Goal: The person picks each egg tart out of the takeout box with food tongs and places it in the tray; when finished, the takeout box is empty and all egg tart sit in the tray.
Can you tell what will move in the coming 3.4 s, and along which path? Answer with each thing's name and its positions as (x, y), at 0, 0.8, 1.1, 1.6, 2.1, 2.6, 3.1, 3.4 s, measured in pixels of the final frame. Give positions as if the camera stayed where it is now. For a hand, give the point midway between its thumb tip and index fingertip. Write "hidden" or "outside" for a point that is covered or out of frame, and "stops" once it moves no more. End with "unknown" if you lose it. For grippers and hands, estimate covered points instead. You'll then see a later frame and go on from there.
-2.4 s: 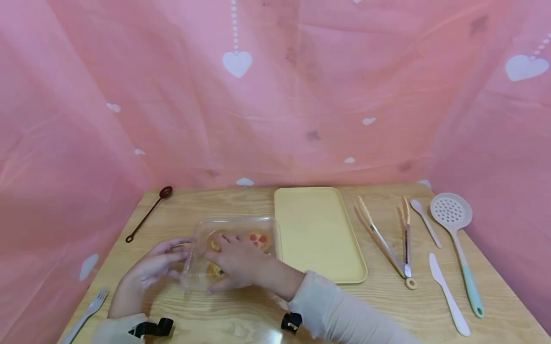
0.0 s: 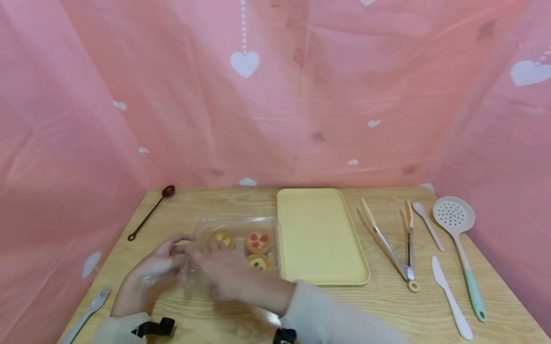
clear plastic takeout box: (235, 252) (234, 253) (234, 253) (234, 251) (233, 250) (233, 252) (232, 247) (235, 238)
right hand: (208, 269) (266, 269) (267, 270) (263, 261) (263, 261) (262, 265) (262, 236) (270, 180)

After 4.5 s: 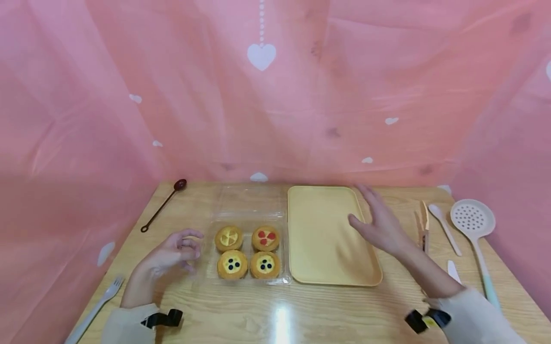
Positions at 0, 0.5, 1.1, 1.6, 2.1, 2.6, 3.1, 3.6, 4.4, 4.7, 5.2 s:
yellow-tipped metal food tongs: (416, 246) (416, 246) (411, 245) (421, 228) (396, 220) (353, 219) (294, 238) (278, 244) (274, 247) (269, 248) (272, 240)
blueberry egg tart: (232, 266) (232, 266) (232, 266) (232, 266) (232, 266) (232, 266) (232, 266) (232, 266) (226, 264) (225, 265) (225, 255)
right hand: (361, 197) (420, 222) (417, 241) (426, 228) (404, 225) (361, 223) (307, 240) (287, 249) (283, 252) (281, 251) (285, 243)

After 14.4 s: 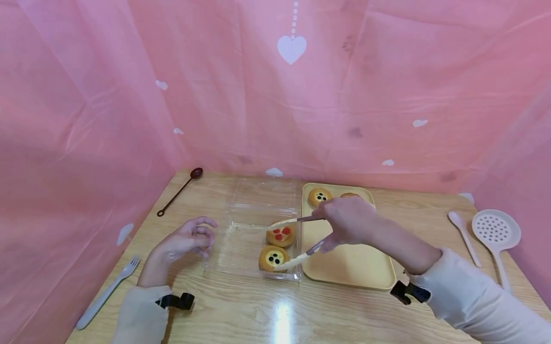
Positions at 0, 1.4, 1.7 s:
yellow-tipped metal food tongs: (313, 233) (300, 235) (299, 227)
blueberry egg tart: (274, 259) (265, 257) (260, 246)
right hand: (326, 240) (308, 242) (312, 231)

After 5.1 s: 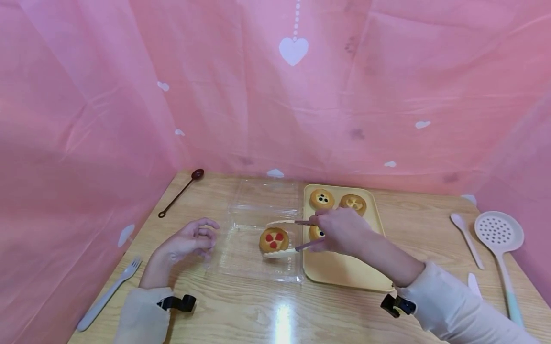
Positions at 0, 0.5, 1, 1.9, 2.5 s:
yellow-tipped metal food tongs: (304, 235) (306, 236) (321, 222) (401, 239) (403, 248)
strawberry egg tart: (274, 242) (274, 241) (282, 223) (357, 232) (360, 236)
right hand: (320, 241) (324, 244) (329, 227) (417, 250) (419, 257)

